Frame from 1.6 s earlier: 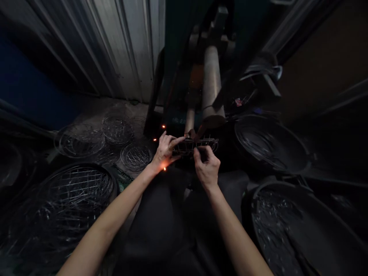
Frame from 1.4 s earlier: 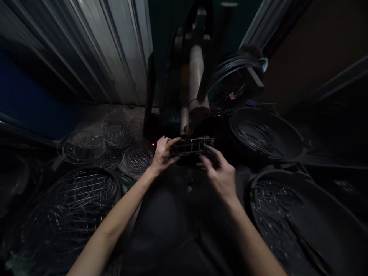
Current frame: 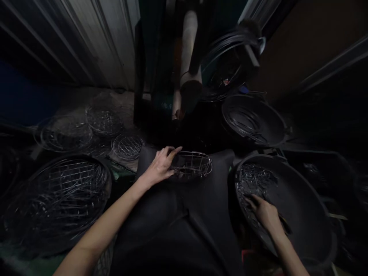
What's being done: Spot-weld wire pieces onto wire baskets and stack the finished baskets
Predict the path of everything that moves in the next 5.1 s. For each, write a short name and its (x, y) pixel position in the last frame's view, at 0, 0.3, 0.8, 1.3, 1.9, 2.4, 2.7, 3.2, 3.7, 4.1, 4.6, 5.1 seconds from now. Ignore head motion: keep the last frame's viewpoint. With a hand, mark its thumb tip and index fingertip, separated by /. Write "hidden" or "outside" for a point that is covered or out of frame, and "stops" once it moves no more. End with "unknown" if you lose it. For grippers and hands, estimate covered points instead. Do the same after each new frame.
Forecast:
round wire basket frame: (187, 164) (191, 159) (181, 143) (178, 132) (179, 129) (178, 127) (179, 128) (191, 159) (188, 159) (191, 165) (190, 153) (186, 148)
short wire piece: hidden (216, 170) (185, 140) (182, 129) (183, 126) (181, 126) (183, 126) hidden hidden hidden hidden hidden
short wire piece: hidden hidden hidden hidden hidden hidden hidden hidden hidden (225, 189) (220, 180) (193, 144)
left hand: (177, 168)/(182, 148) (180, 165)/(185, 145) (172, 151)/(177, 134) (170, 140)/(173, 123) (171, 136)/(173, 119) (171, 132)/(173, 119) (170, 135)/(173, 119) (183, 170)/(185, 141) (168, 164)/(170, 147) (178, 167)/(184, 149) (178, 158)/(184, 139) (178, 154)/(186, 137)
right hand: (247, 199)/(245, 197) (218, 170)/(218, 173) (184, 143)/(185, 147) (181, 133)/(183, 137) (182, 130)/(183, 134) (181, 129)/(181, 132) (186, 132)/(187, 129) (238, 194)/(239, 193) (261, 188)/(258, 188) (228, 189)/(227, 183) (221, 179)/(219, 180) (193, 145)/(190, 147)

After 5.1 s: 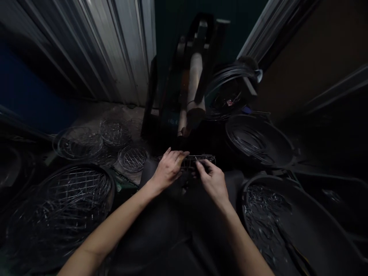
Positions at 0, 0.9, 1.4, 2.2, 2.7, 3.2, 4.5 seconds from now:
round wire basket frame: (189, 164) (182, 148) (181, 144) (193, 177) (195, 195) (192, 188) (181, 156)
short wire piece: (196, 160) (187, 145) (187, 141) hidden hidden hidden hidden
short wire piece: hidden hidden hidden hidden hidden (264, 226) (186, 154)
left hand: (181, 169)/(190, 153) (175, 156)/(179, 140) (175, 151)/(179, 135) (183, 177)/(193, 159) (178, 196)/(183, 170) (184, 190)/(188, 172) (176, 165)/(181, 149)
right hand: (196, 161)/(193, 163) (186, 148)/(186, 152) (186, 143)/(185, 147) (258, 215)/(261, 217) (251, 229)/(253, 233) (266, 223)/(268, 230) (186, 155)/(187, 158)

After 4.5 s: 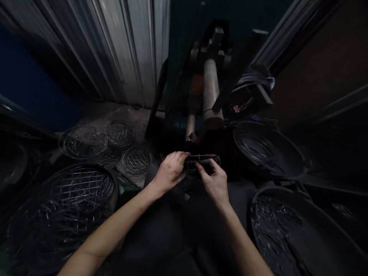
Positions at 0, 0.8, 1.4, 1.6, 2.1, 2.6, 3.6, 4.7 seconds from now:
round wire basket frame: (191, 163) (190, 152) (190, 145) (192, 154) (200, 201) (207, 203) (191, 162) (190, 149)
short wire piece: (197, 161) (196, 150) (196, 145) hidden hidden hidden hidden hidden
short wire piece: hidden hidden hidden hidden hidden (267, 218) (199, 161) (197, 148)
left hand: (185, 171)/(192, 156) (184, 158)/(189, 145) (184, 153)/(189, 141) (184, 160)/(190, 145) (201, 216)/(213, 185) (197, 221)/(204, 176) (185, 172)/(192, 152) (184, 159)/(191, 141)
right hand: (197, 163)/(197, 165) (196, 152)/(196, 154) (196, 150)/(196, 151) (223, 169)/(225, 163) (257, 244)/(261, 245) (266, 221)/(266, 221) (198, 163)/(198, 165) (196, 151)/(195, 153)

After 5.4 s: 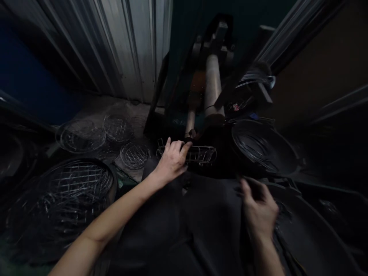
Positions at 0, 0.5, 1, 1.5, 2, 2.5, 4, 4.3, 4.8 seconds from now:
round wire basket frame: (188, 154) (196, 192) (197, 188) (198, 186) (204, 176) (199, 169) (188, 155) (188, 152) (188, 148)
short wire piece: hidden hidden hidden hidden hidden (269, 231) (196, 152) (198, 148) (197, 144)
left hand: (187, 162)/(192, 142) (197, 205)/(202, 172) (187, 202)/(192, 168) (187, 195)/(189, 173) (191, 182)/(194, 163) (189, 177)/(189, 156) (185, 161)/(190, 147) (187, 158)/(192, 142) (186, 154)/(190, 138)
right hand: (241, 181)/(243, 177) (251, 237)/(249, 236) (272, 245)/(267, 237) (254, 241)/(255, 236) (264, 238)/(272, 241) (270, 231)/(268, 231) (196, 153)/(195, 156) (198, 151)/(196, 155) (197, 147)/(195, 150)

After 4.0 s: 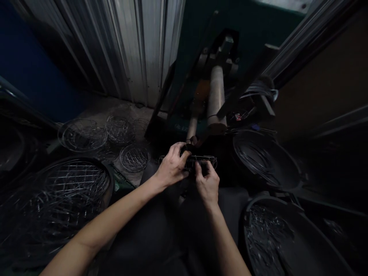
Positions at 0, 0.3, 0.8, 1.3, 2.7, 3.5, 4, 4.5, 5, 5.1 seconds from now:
round wire basket frame: (189, 163) (189, 160) (189, 156) (189, 151) (190, 213) (195, 217) stops
round wire grate with parallel bars: hidden hidden hidden hidden hidden hidden hidden (43, 173) (179, 206) (200, 220)
short wire piece: (197, 160) (198, 157) (198, 152) (198, 150) hidden hidden hidden hidden hidden hidden
left hand: (185, 169)/(190, 155) (187, 166)/(192, 150) (186, 162)/(191, 146) (187, 158)/(192, 143) (177, 195)/(167, 182) (78, 185)/(77, 177) unknown
right hand: (197, 162)/(195, 165) (198, 160)/(196, 163) (198, 155)/(196, 159) (198, 153)/(196, 156) (317, 262)/(316, 251) unknown

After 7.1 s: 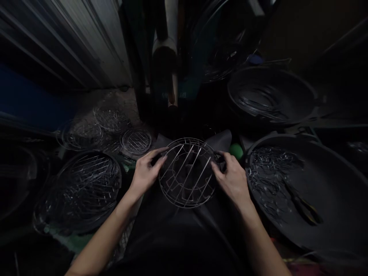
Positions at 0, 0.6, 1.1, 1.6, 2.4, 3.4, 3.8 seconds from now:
left hand: (166, 156)/(168, 148) (170, 150)/(173, 144) (170, 154)/(171, 146) (169, 153)/(171, 145) (169, 154)/(171, 148) (170, 154)/(168, 140) (180, 148)/(175, 128)
right hand: (213, 160)/(215, 152) (218, 157)/(212, 149) (220, 163)/(224, 158) (222, 166)/(222, 162) (221, 164)/(219, 159) (218, 176)/(225, 166) (224, 177)/(232, 167)

